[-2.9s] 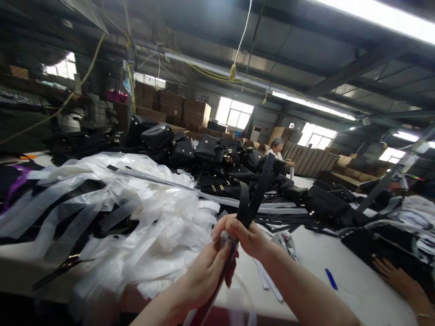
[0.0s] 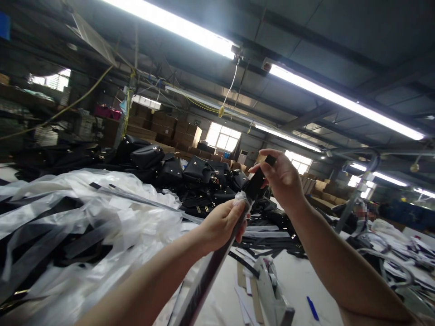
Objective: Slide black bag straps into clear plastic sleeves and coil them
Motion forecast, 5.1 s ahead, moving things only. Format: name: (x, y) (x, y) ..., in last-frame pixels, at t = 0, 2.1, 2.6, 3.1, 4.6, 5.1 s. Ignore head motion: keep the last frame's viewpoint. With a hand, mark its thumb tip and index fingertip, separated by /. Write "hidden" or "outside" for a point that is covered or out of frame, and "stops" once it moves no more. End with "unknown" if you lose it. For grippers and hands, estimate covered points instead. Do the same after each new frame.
pair of black bag straps: (223, 246) (211, 249) (196, 235) (182, 221) stops
pair of clear plastic sleeves: (209, 270) (176, 266) (174, 241) (173, 219) stops
pair of clear plastic sleeves: hidden hidden hidden hidden (142, 316) outside
left hand: (249, 197)/(247, 218) outside unknown

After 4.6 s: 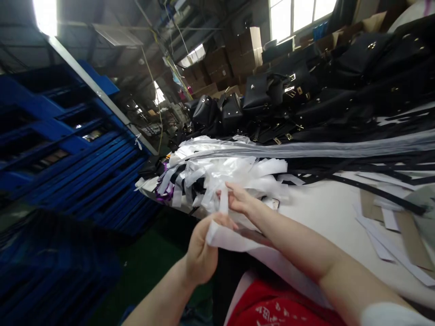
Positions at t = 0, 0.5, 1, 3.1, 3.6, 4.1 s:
pair of clear plastic sleeves: (228, 235) (205, 262) (183, 289) (272, 284) stops

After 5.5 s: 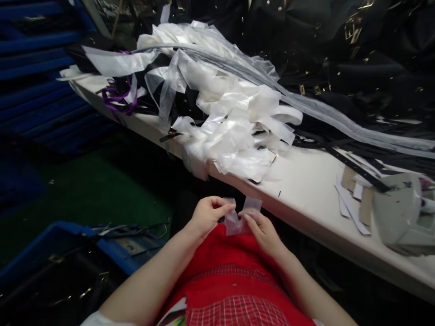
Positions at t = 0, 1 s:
pair of clear plastic sleeves: (237, 218) (240, 209)
left hand: (238, 207)/(230, 210) (240, 220)/(241, 219)
right hand: (246, 216)/(238, 219) (239, 226)/(230, 219)

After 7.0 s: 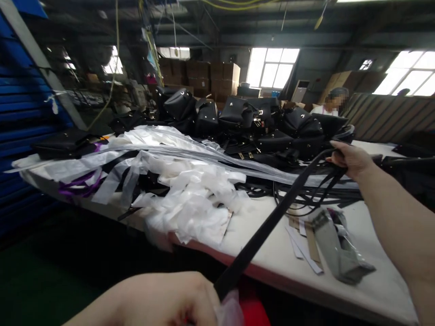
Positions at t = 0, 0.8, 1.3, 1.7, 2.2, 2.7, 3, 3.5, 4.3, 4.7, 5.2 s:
pair of clear plastic sleeves: hidden (204, 304) (192, 305) (184, 294) (191, 289) (193, 289) (197, 290) (197, 280) (204, 296) (207, 298) (203, 278)
pair of black bag straps: (289, 199) (235, 226) (231, 231) (244, 226) (238, 226) (239, 225) (232, 224) (230, 211) (244, 236) (237, 242) (222, 224)
right hand: (331, 141)/(343, 157) (232, 213)/(225, 234) (199, 254)/(201, 263) (224, 245)/(223, 240) (218, 250)/(216, 247) (218, 252)/(215, 248) (210, 259)/(206, 256) (228, 252)/(223, 266) (264, 228)/(244, 247) (259, 234)/(239, 251) (221, 249)/(216, 265)

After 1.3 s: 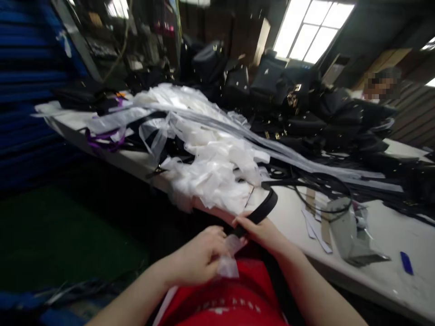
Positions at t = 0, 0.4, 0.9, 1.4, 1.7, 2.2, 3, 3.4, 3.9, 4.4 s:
pair of clear plastic sleeves: (229, 257) (216, 248) (222, 245) (224, 245) (228, 246) (226, 239) (233, 252) (239, 254) (236, 239) (237, 243)
pair of black bag straps: (266, 205) (283, 202) (274, 202) (274, 200) (265, 199) (263, 187) (284, 211) (276, 215) (254, 197) (263, 207)
left hand: (222, 265)/(230, 275) (209, 257)/(219, 263) (215, 253)/(223, 260) (218, 253)/(228, 258) (227, 254)/(233, 262) (234, 248)/(230, 256) (242, 270)/(235, 272) (246, 273)/(241, 281) (239, 242)/(246, 239) (245, 245)/(240, 259)
right hand: (235, 219)/(233, 227) (259, 216)/(255, 211) (252, 219)/(247, 216) (251, 220)/(246, 217) (242, 225)/(236, 222) (264, 222)/(253, 233) (321, 207)/(289, 220) (310, 211)/(279, 223) (252, 218)/(243, 230) (262, 201)/(260, 217)

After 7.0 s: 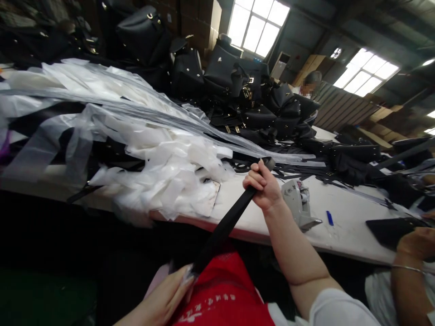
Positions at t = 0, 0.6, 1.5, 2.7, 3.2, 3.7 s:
pair of clear plastic sleeves: (188, 280) (208, 253) (210, 250) (240, 237) (280, 198) (295, 202)
pair of black bag straps: (241, 204) (234, 213) (228, 207) (268, 192) (335, 150) outside
left hand: (194, 276)/(192, 298) (214, 251)/(214, 270) (213, 248)/(209, 266) (248, 233)/(244, 254) (294, 195)/(284, 210) (322, 196)/(307, 209)
right hand: (259, 158)/(256, 170) (240, 170)/(236, 181) (223, 200)/(224, 205) (282, 151)/(271, 169) (377, 96)/(327, 132) unknown

